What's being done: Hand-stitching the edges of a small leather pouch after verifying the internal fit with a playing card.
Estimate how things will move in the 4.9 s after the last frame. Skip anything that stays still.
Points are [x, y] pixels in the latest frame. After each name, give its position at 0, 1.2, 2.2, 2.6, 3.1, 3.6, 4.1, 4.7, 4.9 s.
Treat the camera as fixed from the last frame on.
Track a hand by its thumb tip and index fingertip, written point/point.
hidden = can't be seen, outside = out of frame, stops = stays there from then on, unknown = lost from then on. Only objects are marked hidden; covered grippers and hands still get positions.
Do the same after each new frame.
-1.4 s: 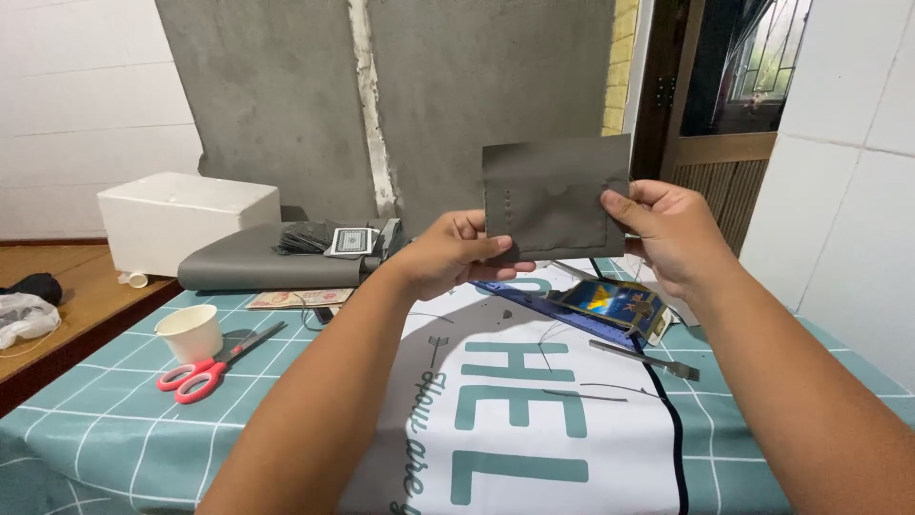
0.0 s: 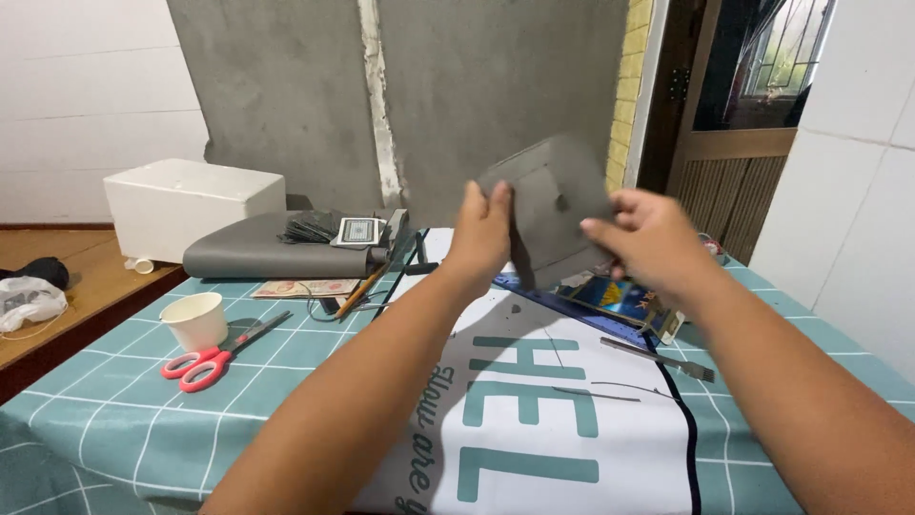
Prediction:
gray stitched leather pouch: [548, 210] [556, 245] [547, 277] [543, 271] [548, 278] [555, 280] [552, 280] [560, 235] [576, 224]
joker playing card: [357, 230] [384, 224] [549, 207] [555, 200] [563, 226] [564, 227] [561, 234] [596, 171] [628, 154]
left hand: [501, 180]/[471, 184] [375, 240]/[376, 234] [512, 200]/[510, 161] [518, 197]/[525, 172] [527, 210]/[539, 197] [528, 226]/[535, 188] [507, 238]/[529, 188] [492, 182]/[503, 185] [524, 232]/[511, 190]
right hand: [585, 226]/[589, 210] [590, 217]/[595, 209] [576, 242]/[572, 231] [570, 234]/[564, 216] [583, 223]/[572, 198] [582, 226]/[595, 207] [577, 241]/[576, 209] [614, 183]/[627, 181] [628, 169]/[647, 177]

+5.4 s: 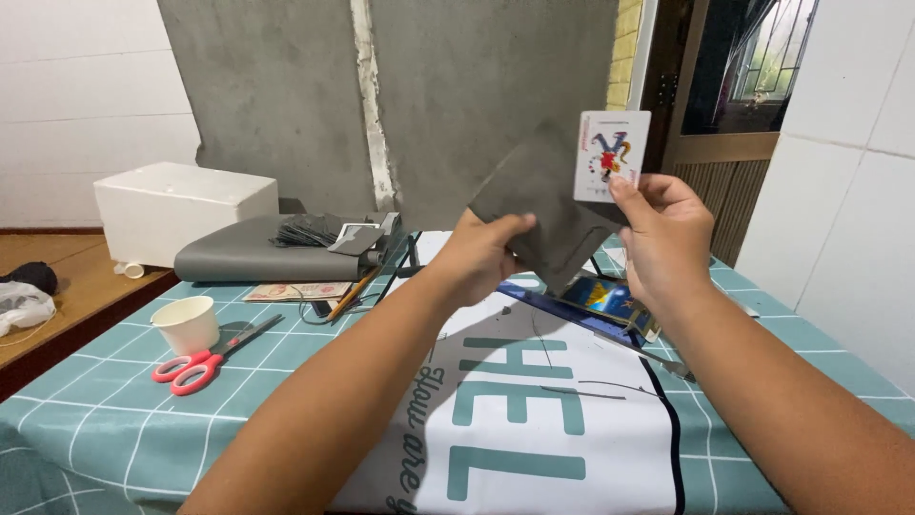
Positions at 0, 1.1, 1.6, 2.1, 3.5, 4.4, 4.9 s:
gray stitched leather pouch: [543, 205] [523, 216] [530, 213] [530, 219] [523, 200] [552, 204] [549, 209]
joker playing card: [610, 156] [571, 216] [565, 221] [559, 226] [539, 209] [553, 194] [550, 199]
left hand: [544, 212]/[535, 187] [476, 166]/[503, 174] [542, 213]/[524, 202] [545, 221]/[524, 206] [527, 195]/[516, 183] [534, 230]/[530, 221] [546, 216]/[533, 226]
right hand: [604, 179]/[621, 184] [579, 202]/[600, 207] [571, 209]/[581, 211] [566, 231]/[569, 216] [578, 221]/[597, 189] [580, 203]/[586, 199] [576, 204]/[581, 197]

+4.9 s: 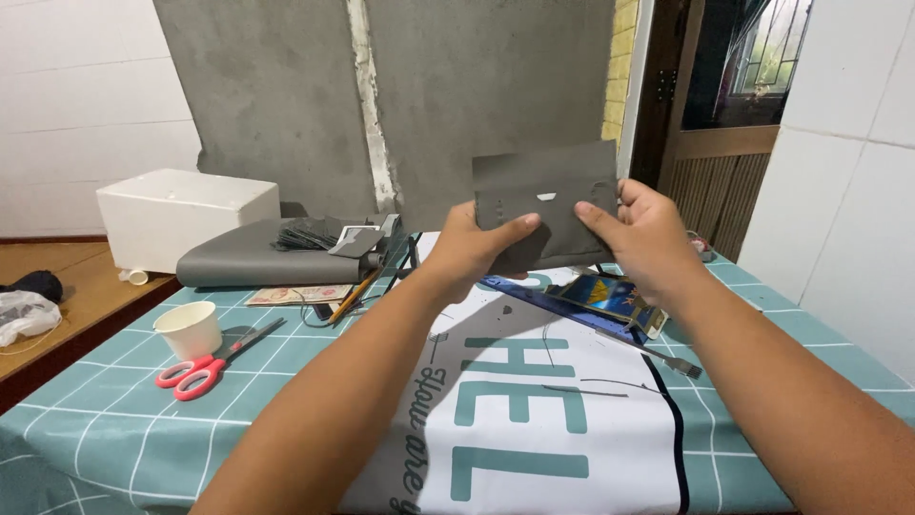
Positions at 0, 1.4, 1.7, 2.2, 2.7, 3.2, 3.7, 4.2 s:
gray stitched leather pouch: [546, 207] [537, 204] [516, 219] [520, 229] stops
joker playing card: [546, 197] [534, 196] [518, 211] [523, 221] stops
left hand: [542, 215]/[530, 225] [532, 225]/[517, 219] [499, 224]/[501, 226] [502, 231]/[502, 237] stops
right hand: [573, 201]/[578, 194] [559, 226]/[599, 178] outside/[429, 338] [494, 391]/[404, 369] outside/[414, 382] outside/[426, 371] outside/[409, 397] outside/[415, 405]

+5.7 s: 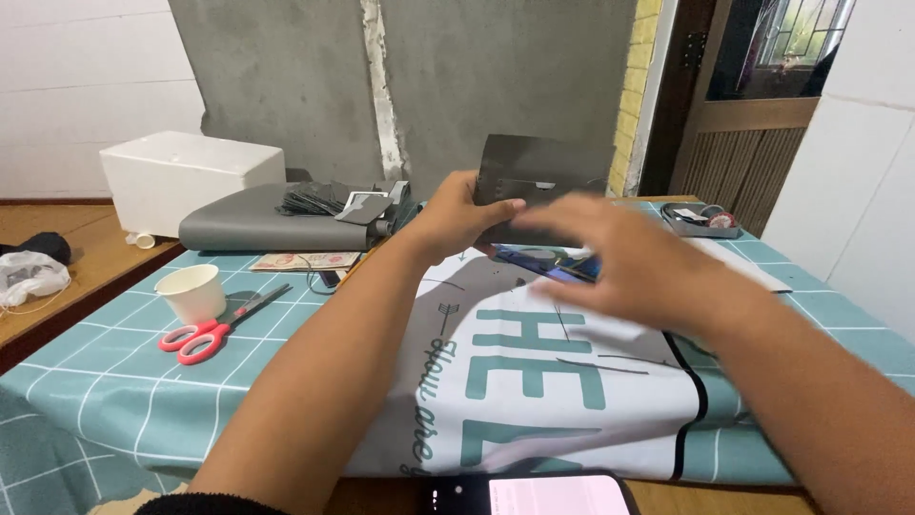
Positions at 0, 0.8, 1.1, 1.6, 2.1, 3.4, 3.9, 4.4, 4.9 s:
gray stitched leather pouch: [543, 187] [571, 154] [561, 153] [573, 170] [568, 170] [355, 162] [360, 158] [454, 145] [550, 174]
joker playing card: [545, 185] [605, 148] [589, 158] [601, 172] [592, 178] [358, 144] [366, 142] [474, 144] [565, 170]
left hand: [522, 203]/[519, 202] [554, 173]/[548, 153] [556, 188]/[557, 181] [553, 180]/[560, 193] [543, 152]/[555, 175] [294, 153]/[308, 174] [299, 157]/[327, 167] [408, 115]/[423, 124] [511, 171]/[515, 177]
right hand: [534, 292]/[514, 221] [590, 170]/[600, 193] [578, 195]/[580, 209] [584, 209]/[589, 200] [574, 205]/[585, 204] [647, 165]/[628, 182] [690, 137]/[688, 139] [689, 159]/[679, 158] [654, 202]/[679, 158]

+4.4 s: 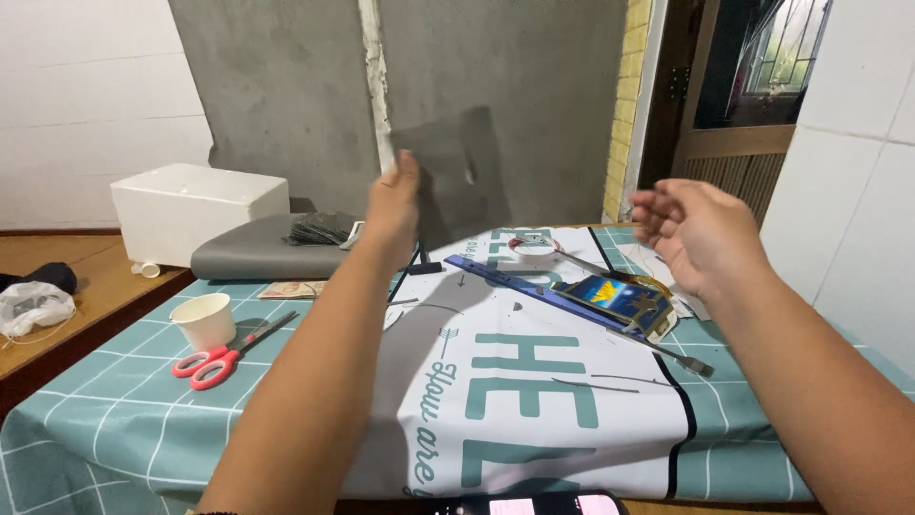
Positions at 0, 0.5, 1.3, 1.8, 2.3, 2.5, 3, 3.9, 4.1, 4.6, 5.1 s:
gray stitched leather pouch: [450, 177] [540, 203] [562, 227] [552, 232] [549, 242] [523, 220] [504, 245] [505, 286] [505, 286] [521, 290] [520, 289]
joker playing card: [469, 176] [553, 198] [562, 216] [560, 234] [584, 221] [640, 166] [562, 293] [353, 183] [348, 194] [333, 229] [333, 229]
left hand: [408, 152]/[421, 158] [503, 201]/[507, 206] [545, 255]/[542, 244] [535, 266]/[532, 257] [518, 266]/[520, 250] [494, 243]/[493, 226] [472, 214]/[479, 231] [346, 190]/[336, 186] [339, 217]/[291, 209] [528, 282]/[522, 266] [522, 300]/[491, 240]
right hand: [666, 188]/[657, 188] [637, 228]/[658, 188] [582, 232]/[593, 226] [578, 238]/[578, 230] [607, 203]/[614, 213] [673, 172]/[668, 177] [572, 270]/[573, 283] [591, 231]/[588, 229] [577, 266]/[573, 262] [579, 262]/[580, 261] [578, 262]/[581, 259]

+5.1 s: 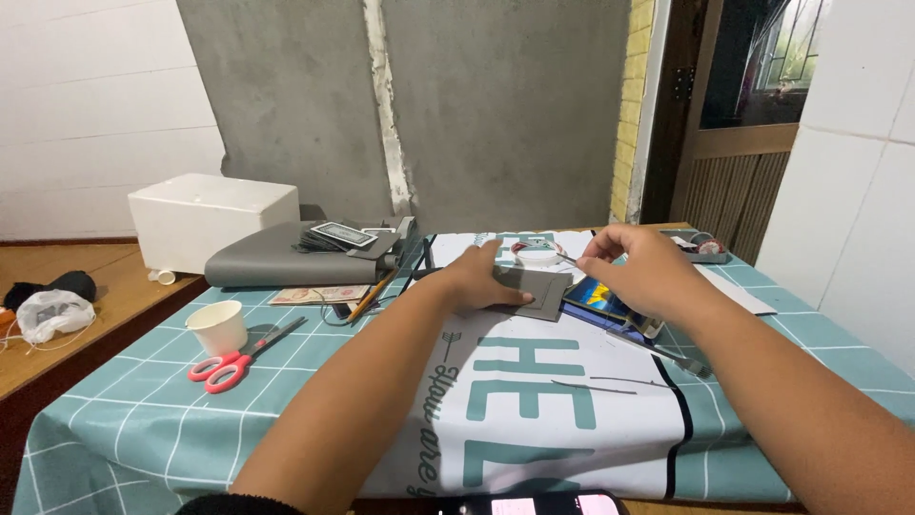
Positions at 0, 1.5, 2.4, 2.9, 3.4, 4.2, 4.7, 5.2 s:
gray stitched leather pouch: [526, 292] [562, 229] [547, 209] [523, 198] [564, 237] [561, 197] stops
left hand: [528, 302]/[497, 243] [530, 230]/[523, 190] [513, 212]/[500, 206] [508, 185]/[512, 166] [525, 239]/[552, 192] [492, 196]/[489, 202] [479, 191]/[484, 213] [504, 195]/[459, 168]
right hand: [583, 264]/[586, 262] [593, 212]/[597, 218] [556, 247]/[568, 233] [555, 285]/[541, 235] [573, 232]/[586, 194] [629, 212]/[634, 199] [623, 209]/[635, 172] [594, 230]/[602, 210]

